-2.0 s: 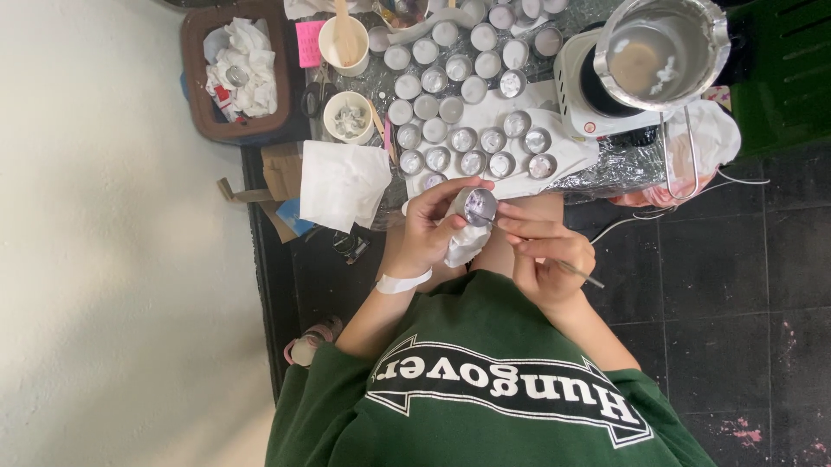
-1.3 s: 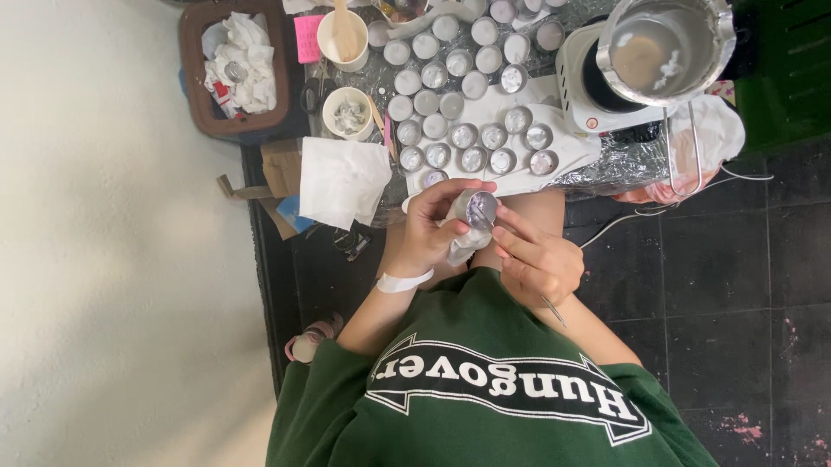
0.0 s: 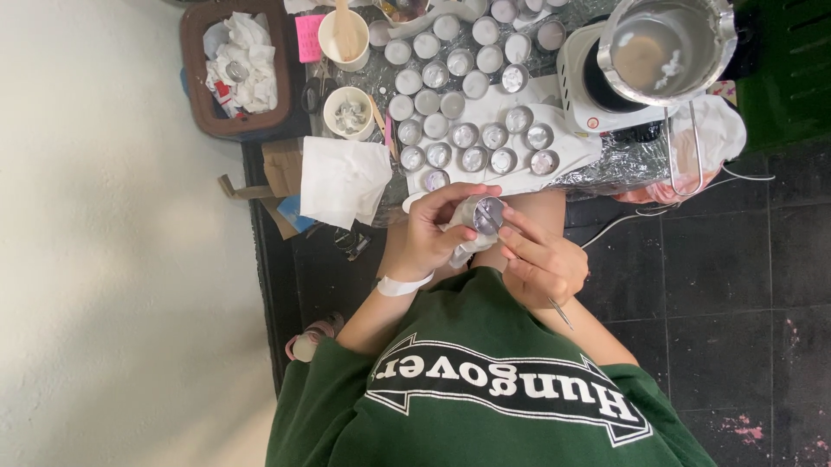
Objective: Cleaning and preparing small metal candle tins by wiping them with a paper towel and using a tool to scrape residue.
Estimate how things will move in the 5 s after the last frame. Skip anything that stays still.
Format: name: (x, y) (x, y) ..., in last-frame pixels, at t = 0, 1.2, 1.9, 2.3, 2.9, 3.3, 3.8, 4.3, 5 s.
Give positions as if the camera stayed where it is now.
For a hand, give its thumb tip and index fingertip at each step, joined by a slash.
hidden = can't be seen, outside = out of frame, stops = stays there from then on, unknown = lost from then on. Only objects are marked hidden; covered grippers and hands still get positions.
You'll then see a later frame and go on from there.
small metal candle tin: (487, 214) (488, 217) (485, 214) (485, 222) (479, 187) (541, 206) (534, 205) (502, 181) (491, 184)
white paper towel: (466, 243) (466, 245) (468, 244) (470, 251) (476, 225) (521, 237) (514, 236) (481, 239) (470, 239)
thin metal scraping tool: (535, 278) (536, 278) (545, 266) (533, 281) (607, 188) (607, 175) (616, 180) (587, 153) (529, 163)
small metal candle tin: (543, 162) (543, 162) (543, 162) (543, 162) (543, 162) (543, 162) (543, 162) (562, 150) (557, 147)
left hand: (472, 236)/(481, 187) (473, 239)/(482, 190) (472, 235)/(477, 186) (469, 244)/(486, 196) (474, 192)/(478, 170) (542, 211)/(543, 193) (537, 209)/(536, 191) (487, 176)/(511, 176) (475, 180)/(496, 170)
right hand: (498, 236)/(525, 257) (500, 237)/(527, 257) (515, 236)/(541, 250) (500, 244)/(520, 256) (597, 176)/(612, 182) (598, 162)/(610, 167) (614, 172)/(625, 177) (586, 154)/(589, 147) (526, 179)/(539, 165)

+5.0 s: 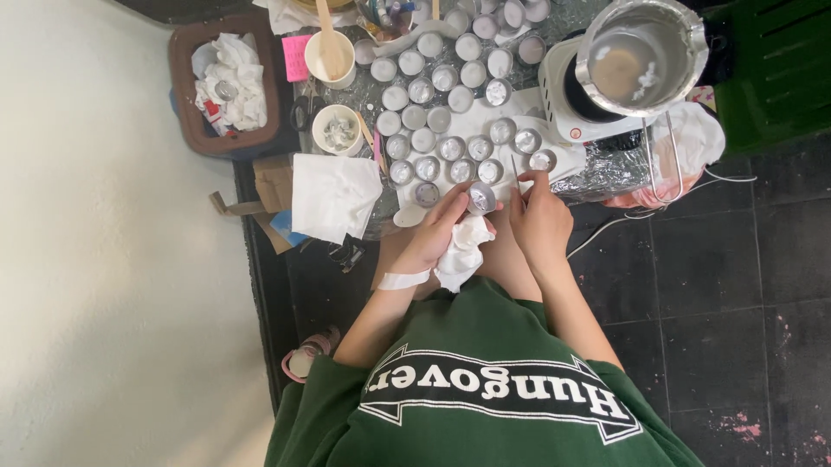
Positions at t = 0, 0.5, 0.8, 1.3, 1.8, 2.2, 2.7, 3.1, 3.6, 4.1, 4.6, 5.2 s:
small metal candle tin: (479, 198) (469, 194) (470, 195) (470, 193) (423, 179) (402, 183) (332, 181) (341, 180) (343, 177) (329, 177) (349, 180) (440, 175)
white paper towel: (461, 253) (454, 253) (454, 252) (455, 252) (427, 237) (411, 237) (364, 239) (363, 237) (366, 233) (358, 233) (369, 234) (458, 236)
white plastic spoon: (422, 215) (422, 215) (422, 215) (422, 215) (484, 220) (484, 235) (395, 137) (369, 139) stops
left hand: (463, 196)/(484, 185) (454, 193)/(474, 186) (455, 194)/(474, 185) (455, 191)/(472, 181) (402, 181)/(429, 168) (380, 184)/(412, 171) (304, 186)/(337, 163) (317, 186)/(344, 168) (319, 182)/(349, 165) (305, 183)/(334, 163) (328, 183)/(355, 167) (423, 180)/(440, 159)
right hand: (514, 193)/(525, 178) (520, 186)/(518, 169) (512, 191)/(513, 164) (528, 202)/(528, 190) (484, 240)/(473, 219) (482, 244)/(477, 232) (386, 140)/(400, 131) (486, 169)/(494, 165) (528, 196)/(534, 191) (453, 195)/(464, 190) (453, 197)/(452, 191) (457, 237)/(468, 202)

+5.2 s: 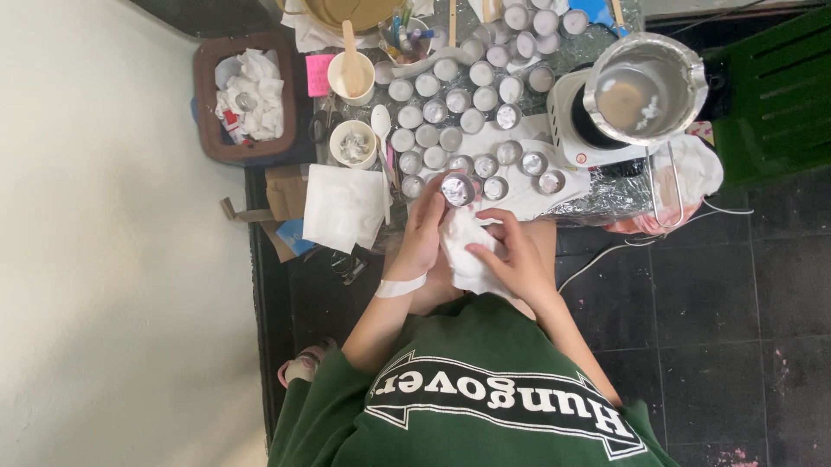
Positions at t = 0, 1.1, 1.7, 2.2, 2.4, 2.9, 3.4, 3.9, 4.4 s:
small metal candle tin: (457, 189) (465, 240) (480, 256) (491, 268) (489, 263) (478, 162) (483, 158) (489, 154) (495, 149)
white paper towel: (470, 249) (484, 259) (485, 275) (487, 260) (491, 271) (521, 252) (520, 253) (524, 253) (531, 247)
small metal candle tin: (508, 117) (508, 117) (508, 117) (508, 117) (508, 117) (508, 117) (508, 117) (512, 123) (520, 194)
left hand: (440, 193)/(458, 174) (471, 260)/(459, 229) (489, 279)/(486, 237) (492, 286)/(497, 253) (487, 280)/(489, 247) (482, 179)/(480, 145) (507, 134)/(508, 113) (506, 144)/(504, 137) (517, 206)/(504, 159)
right hand: (469, 251)/(481, 217) (495, 251)/(488, 232) (494, 259)/(488, 235) (496, 260)/(492, 237) (491, 264)/(489, 236) (536, 237)/(535, 225) (534, 247)/(540, 230) (536, 247)/(541, 230) (577, 227)/(557, 214)

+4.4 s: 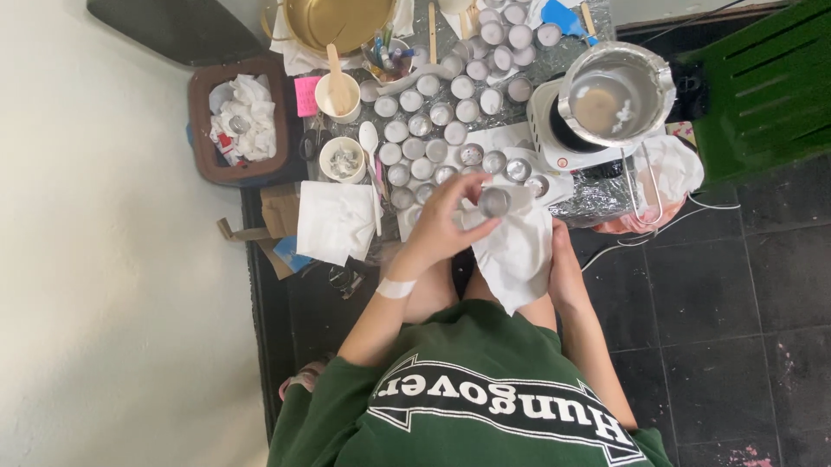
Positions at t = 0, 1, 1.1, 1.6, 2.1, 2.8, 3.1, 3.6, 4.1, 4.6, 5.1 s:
white paper towel: (514, 253) (497, 264) (481, 255) (486, 285) (478, 262) (498, 261) (495, 265) (494, 253) (490, 259) (465, 252) (477, 255)
small metal candle tin: (493, 202) (471, 257) (471, 257) (471, 255) (472, 253) (472, 255) (469, 259) (483, 161) (502, 136) stops
left hand: (492, 214)/(477, 170) (484, 274)/(487, 239) (480, 263)/(479, 228) (475, 287)/(474, 256) (475, 269)/(474, 236) (471, 268)/(465, 253) (474, 276)/(460, 262) (492, 175)/(478, 152) (482, 156)/(470, 145) (402, 195)/(399, 187) (417, 197)/(415, 188)
right hand: (557, 231)/(538, 219) (492, 247)/(499, 230) (488, 251)/(497, 221) (473, 277)/(475, 249) (483, 261)/(484, 234) (485, 270)/(489, 237) (486, 267)/(487, 240) (514, 254)/(513, 231) (508, 259)/(507, 238) (482, 252)/(483, 230) (502, 250)/(495, 234)

